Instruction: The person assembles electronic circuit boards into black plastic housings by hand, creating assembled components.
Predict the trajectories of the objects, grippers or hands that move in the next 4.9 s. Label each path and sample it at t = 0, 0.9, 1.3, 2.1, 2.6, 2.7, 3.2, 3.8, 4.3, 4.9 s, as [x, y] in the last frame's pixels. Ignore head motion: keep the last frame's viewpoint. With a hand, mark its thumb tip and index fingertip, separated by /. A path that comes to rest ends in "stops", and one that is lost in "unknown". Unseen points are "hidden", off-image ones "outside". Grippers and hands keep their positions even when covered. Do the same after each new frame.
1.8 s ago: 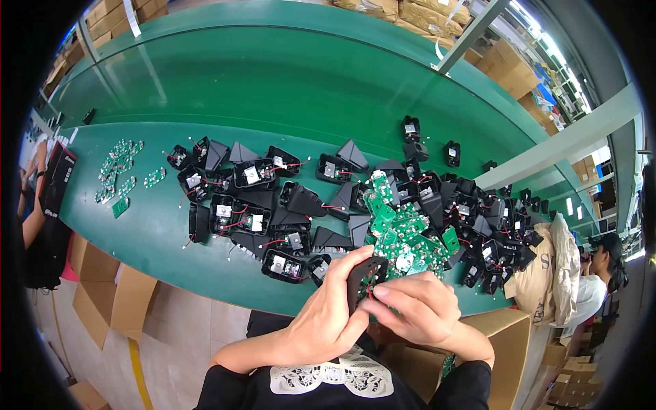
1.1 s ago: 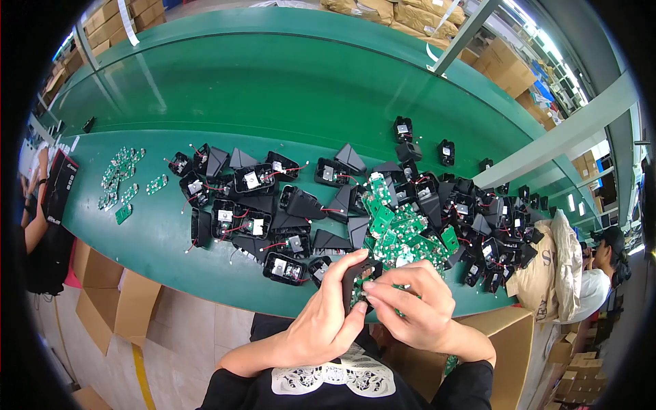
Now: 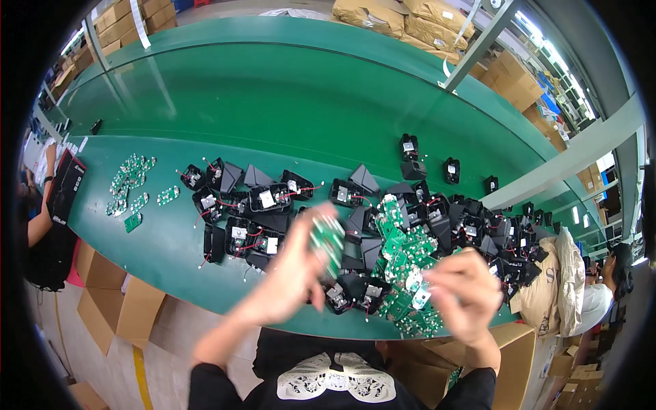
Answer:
black housing with circuit board: [327, 247] [212, 110] stops
black plastic housing: [364, 179] [364, 179] [372, 181] [364, 289] [368, 287] [366, 286] [368, 287] [380, 294] [377, 298] [376, 301]
green circuit board: hidden hidden hidden [395, 297] [392, 303] [388, 303] [381, 309] [379, 300] [375, 302] [372, 303]
left hand: [329, 248]/[325, 206] [357, 176]/[380, 160] [357, 190]/[361, 176] [362, 295]/[370, 270] [354, 293]/[383, 262] [354, 292]/[382, 261] [351, 293]/[382, 258] [374, 309]/[378, 261] [374, 305]/[374, 270] [375, 307]/[374, 275]
right hand: [424, 288]/[423, 272] [402, 224]/[411, 210] [393, 225]/[397, 213] [407, 299]/[394, 305] [403, 309]/[390, 318] [400, 309]/[387, 318] [390, 317]/[378, 320] [386, 312]/[375, 315] [377, 315]/[381, 327] [383, 305]/[387, 282]

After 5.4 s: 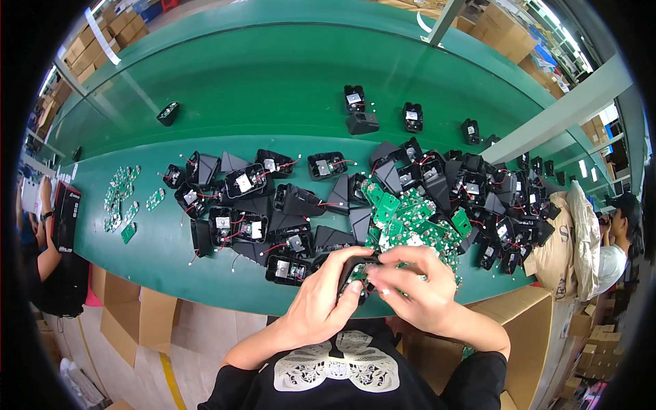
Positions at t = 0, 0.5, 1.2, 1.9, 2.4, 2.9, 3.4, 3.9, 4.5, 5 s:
black plastic housing: [359, 278] [362, 277] [363, 274] [362, 287] [366, 282] [375, 283] [372, 288] [347, 273] [349, 279] [351, 281]
green circuit board: [359, 278] [363, 277] [362, 281] [361, 285] [365, 280] [375, 282] hidden hidden [347, 291] [344, 288]
left hand: [360, 283]/[363, 249] [357, 279]/[363, 249] [348, 284]/[367, 244] [365, 306]/[369, 251] [373, 306]/[371, 246] [377, 309]/[370, 248] [375, 303]/[376, 258] [343, 270]/[359, 251] [357, 297]/[350, 243] [355, 299]/[354, 247]
right hand: [378, 278]/[379, 263] [375, 277]/[378, 244] [380, 306]/[370, 307] [378, 296]/[370, 287] [382, 295]/[376, 284] [396, 299]/[384, 297] [379, 298]/[385, 286] [365, 285]/[353, 281] [372, 286]/[366, 277] [369, 292]/[363, 283]

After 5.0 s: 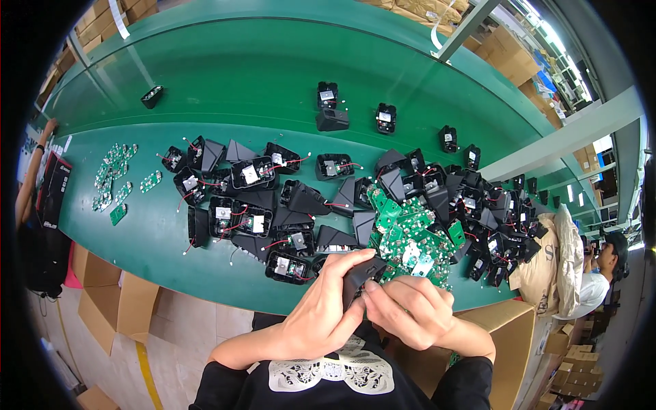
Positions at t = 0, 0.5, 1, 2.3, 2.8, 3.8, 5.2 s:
black plastic housing: [362, 281] [369, 294] [352, 282] [240, 113] [183, 90] stops
green circuit board: [357, 287] [354, 285] [351, 283] [239, 111] [184, 85] stops
black plastic housing: [332, 120] [332, 120] [332, 120] [332, 120] [332, 120] [318, 202] [353, 280]
green circuit board: hidden hidden hidden hidden hidden [405, 223] [378, 281]
left hand: [360, 299]/[366, 248] [366, 306]/[372, 258] [356, 293]/[354, 242] [239, 108]/[243, 103] [194, 73]/[183, 54] [301, 175]/[336, 178] [344, 278]/[368, 255]
right hand: [375, 293]/[373, 284] [376, 297]/[400, 272] [371, 287]/[370, 276] [402, 254]/[404, 239] [408, 223]/[407, 213] [428, 220]/[420, 206] [407, 265]/[396, 252]

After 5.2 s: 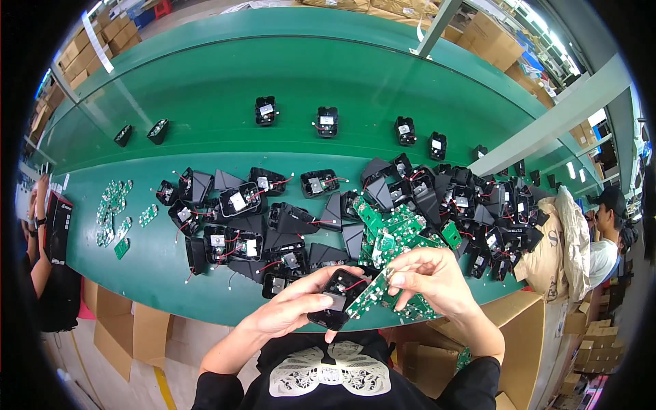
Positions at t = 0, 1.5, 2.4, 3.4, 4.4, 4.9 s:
black plastic housing: [337, 298] [359, 297] [355, 302] [364, 287] [354, 297] [360, 299]
green circuit board: [369, 294] [360, 306] [360, 306] hidden [357, 299] [366, 300]
left hand: [332, 296]/[358, 270] [361, 308]/[365, 263] [357, 312]/[373, 267] [341, 295]/[364, 253] [353, 322]/[352, 254] [359, 320]/[362, 256]
right hand: [396, 276]/[385, 264] [379, 294]/[385, 283] [382, 294]/[390, 286] [366, 311]/[362, 303] [372, 310]/[370, 303] [380, 308]/[376, 303]

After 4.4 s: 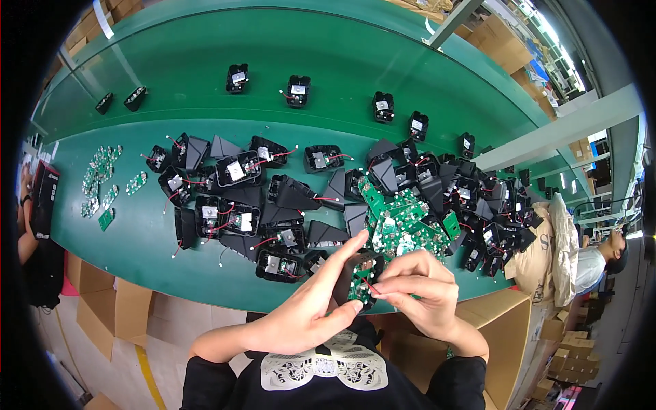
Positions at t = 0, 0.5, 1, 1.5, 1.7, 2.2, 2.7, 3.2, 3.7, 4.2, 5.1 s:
black plastic housing: [360, 281] [364, 283] [365, 289] [361, 265] [361, 273] [362, 281] [360, 289] [360, 288] [360, 290] [357, 293] [341, 287]
green circuit board: [362, 283] [367, 284] hidden hidden hidden hidden [359, 301] [361, 296] hidden hidden [340, 288]
left hand: [356, 307]/[359, 235] [363, 306]/[369, 238] [362, 312]/[368, 246] [341, 280]/[358, 223] [341, 273]/[372, 245] [349, 279]/[384, 264] [352, 310]/[348, 234] [347, 306]/[347, 230] [359, 309]/[347, 235] [350, 298]/[341, 249] [337, 290]/[333, 222]
right hand: [376, 295]/[375, 288] [382, 293]/[382, 288] [380, 299]/[382, 286] [383, 280]/[371, 269] [378, 275]/[365, 268] [381, 261]/[364, 258] [372, 298]/[374, 283] [373, 295]/[373, 287] [369, 294]/[370, 284] [361, 287]/[367, 280] [368, 290]/[356, 276]

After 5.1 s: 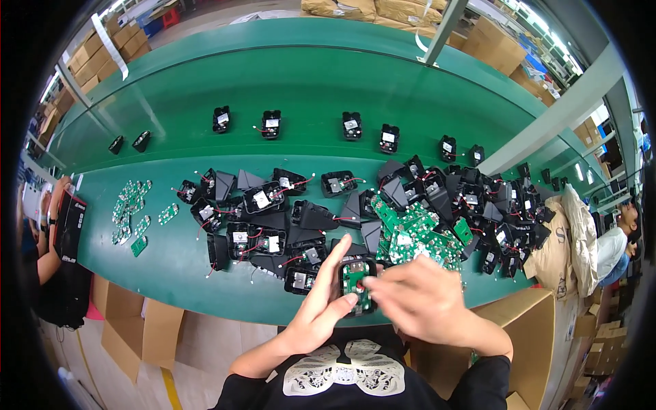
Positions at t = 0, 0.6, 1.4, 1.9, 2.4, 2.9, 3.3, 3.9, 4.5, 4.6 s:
black plastic housing: [357, 285] [213, 126] hidden hidden [172, 135] stops
green circuit board: [356, 285] [214, 125] hidden hidden [171, 132] stops
black plastic housing: [221, 119] [221, 119] [198, 137] [210, 127] [365, 262] [388, 298] [386, 297] [387, 289] [387, 296] [389, 297]
green circuit board: hidden hidden [381, 214] [387, 218] [412, 236] [409, 278] [401, 280] [392, 286] [388, 295] [391, 297]
left hand: [357, 294]/[350, 235] [221, 122]/[223, 109] [196, 132]/[212, 121] [210, 127]/[210, 114] [361, 274]/[375, 249] [397, 313]/[397, 277] [397, 311]/[397, 269] [388, 291]/[389, 258] [384, 299]/[389, 267] [387, 303]/[390, 265]
right hand: [385, 294]/[372, 279] [411, 238]/[398, 222] [436, 203]/[430, 188] [395, 233]/[402, 222] [419, 248]/[430, 234] [431, 291]/[421, 284] [423, 298]/[412, 287] [402, 314]/[403, 295] [405, 310]/[409, 272] [396, 307]/[394, 274]

